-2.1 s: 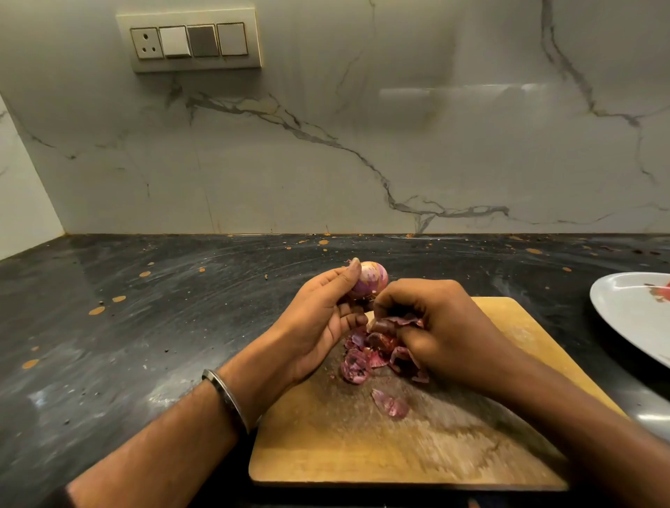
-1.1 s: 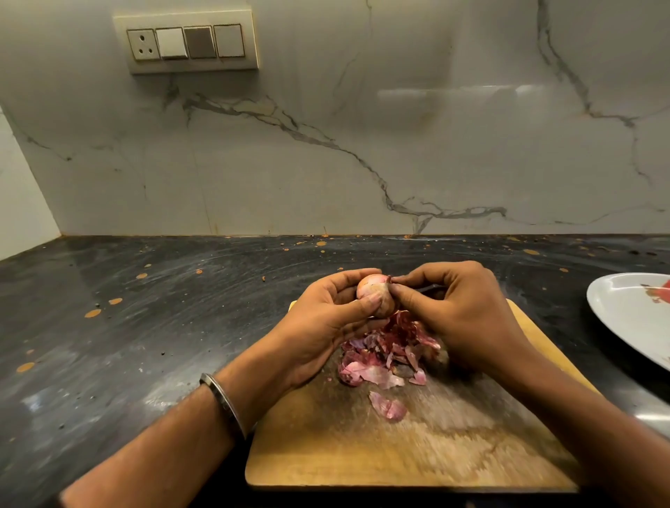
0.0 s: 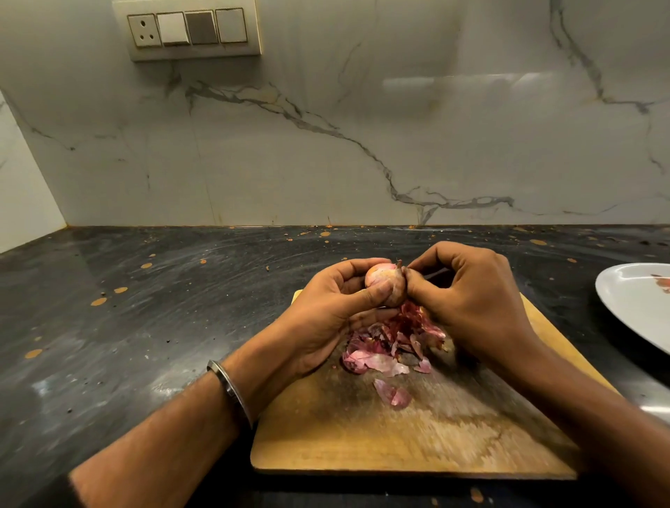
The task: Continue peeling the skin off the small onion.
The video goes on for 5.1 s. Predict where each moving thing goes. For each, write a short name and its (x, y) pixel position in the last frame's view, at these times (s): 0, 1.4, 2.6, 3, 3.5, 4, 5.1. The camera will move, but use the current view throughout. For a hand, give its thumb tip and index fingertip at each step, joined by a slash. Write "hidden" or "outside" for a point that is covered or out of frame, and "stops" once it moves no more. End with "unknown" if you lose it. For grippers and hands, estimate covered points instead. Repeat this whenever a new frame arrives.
small red onion: (385, 284) (380, 283) (373, 271) (373, 271) (372, 273) (376, 279) (377, 286)
left hand: (387, 290)/(389, 268) (382, 282)/(385, 265) (367, 259)/(383, 260) (369, 261)/(382, 264) (367, 258)/(373, 259) (380, 282)/(377, 258) (368, 254)/(392, 266)
right hand: (404, 272)/(404, 275) (398, 279)/(403, 278) (411, 278)/(388, 259) (375, 300)/(398, 289) (403, 297)/(391, 298) (392, 273)/(394, 257) (396, 276)/(389, 268)

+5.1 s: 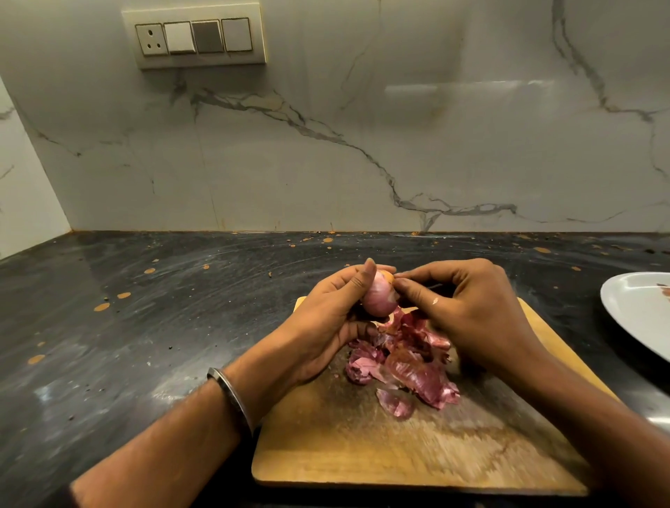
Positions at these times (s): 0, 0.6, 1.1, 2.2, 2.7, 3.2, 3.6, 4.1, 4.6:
small red onion: (380, 294) (378, 298) (384, 300) (374, 288) (378, 290) (385, 304) (374, 294) (383, 301) (369, 287)
left hand: (371, 262)/(394, 274) (372, 264)/(397, 280) (381, 277)/(400, 276) (359, 270)/(385, 264) (368, 262)/(396, 270) (385, 276)/(404, 284) (368, 259)/(398, 276) (387, 276)/(403, 279) (359, 271)/(384, 265)
right hand: (399, 285)/(392, 276) (396, 295)/(389, 290) (403, 290)/(402, 294) (398, 276)/(395, 271) (398, 284)/(394, 269) (401, 290)/(395, 282) (394, 288)/(387, 272) (395, 292)/(404, 296) (410, 284)/(412, 282)

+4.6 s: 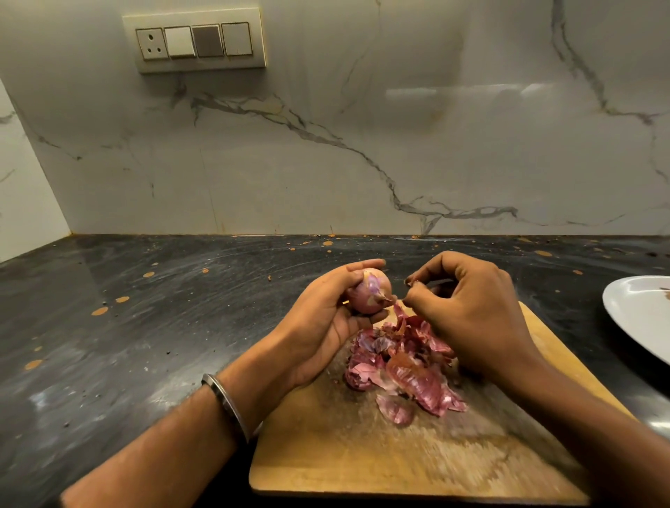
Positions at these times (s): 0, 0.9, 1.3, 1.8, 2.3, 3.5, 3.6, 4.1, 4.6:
small red onion: (368, 291) (377, 301) (385, 300) (379, 299) (384, 299) (384, 300) (385, 301) (381, 293) (380, 292)
left hand: (358, 275)/(384, 269) (375, 287)/(390, 276) (383, 286)/(393, 275) (378, 284)/(390, 273) (382, 283)/(391, 273) (377, 284)/(396, 277) (379, 283)/(398, 277) (368, 274)/(389, 268) (364, 269)/(388, 264)
right hand: (410, 289)/(412, 286) (394, 293)/(389, 290) (402, 289)/(399, 291) (395, 290)/(391, 284) (399, 291)/(402, 292) (398, 291)/(399, 294) (398, 292)/(402, 299) (398, 282)/(395, 278) (405, 283)/(399, 280)

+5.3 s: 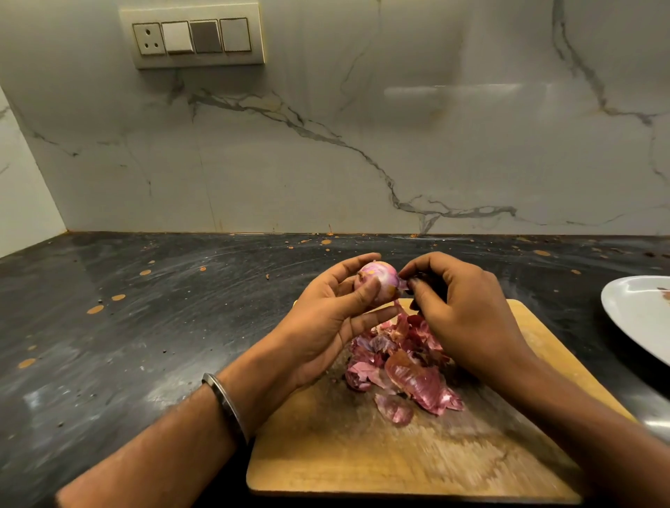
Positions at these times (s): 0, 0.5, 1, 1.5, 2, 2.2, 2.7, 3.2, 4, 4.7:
left hand: (378, 284)/(381, 260) (358, 267)/(372, 253) (362, 272)/(373, 256) (381, 295)/(379, 263) (392, 308)/(380, 272) (381, 293)/(381, 261) (386, 302)/(377, 267) (397, 314)/(378, 275) (371, 283)/(382, 265) (368, 271)/(380, 263)
right hand: (413, 278)/(399, 273) (407, 296)/(393, 304) (398, 299)/(386, 293) (401, 279)/(394, 280) (409, 284)/(407, 287) (420, 277)/(413, 276) (399, 281)/(398, 282) (404, 291)/(408, 296) (416, 270)/(410, 270) (402, 288)/(396, 279)

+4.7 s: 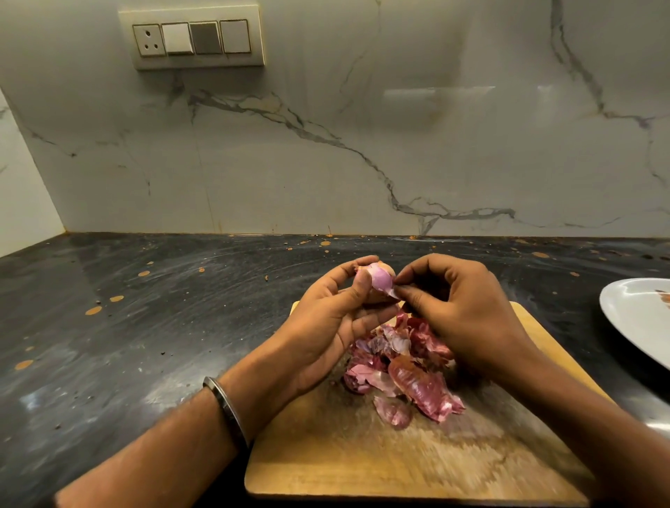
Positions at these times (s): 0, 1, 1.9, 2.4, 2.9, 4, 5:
small red onion: (377, 282) (377, 291) (374, 289) (378, 299) (381, 301) (377, 299) (379, 289)
left hand: (368, 274)/(379, 265) (390, 312)/(382, 273) (388, 314)/(377, 270) (400, 335)/(382, 283) (405, 341)/(385, 284) (402, 335)/(377, 282) (393, 315)/(374, 271)
right hand: (401, 291)/(395, 281) (400, 284)/(396, 290) (399, 284)/(396, 282) (398, 295)/(395, 304) (401, 299)/(401, 302) (396, 299)/(391, 298) (409, 284)/(405, 280)

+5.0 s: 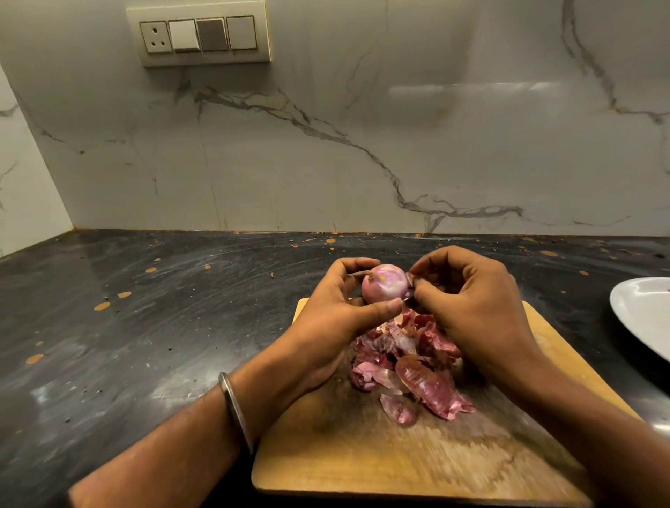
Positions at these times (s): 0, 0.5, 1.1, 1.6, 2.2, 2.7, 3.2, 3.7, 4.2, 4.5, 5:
small red onion: (385, 286) (383, 274) (374, 270) (378, 282) (380, 291) (385, 285) (384, 282) (384, 289) (382, 287) (384, 292) (387, 293)
left hand: (400, 313)/(381, 268) (378, 278)/(386, 265) (358, 262)/(374, 264) (374, 282)/(380, 255) (400, 316)/(376, 274) (392, 296)/(386, 267) (378, 280)/(384, 265) (389, 287)/(382, 269) (379, 273)/(393, 265) (382, 276)/(398, 271) (386, 279)/(394, 268)
right hand: (416, 282)/(412, 278) (402, 284)/(401, 285) (387, 325)/(384, 321) (403, 275)/(403, 268) (400, 293)/(394, 290) (413, 285)/(413, 288) (399, 278)/(400, 267) (405, 280)/(399, 276) (403, 286)/(396, 277) (402, 290)/(397, 288) (407, 287)/(404, 292)

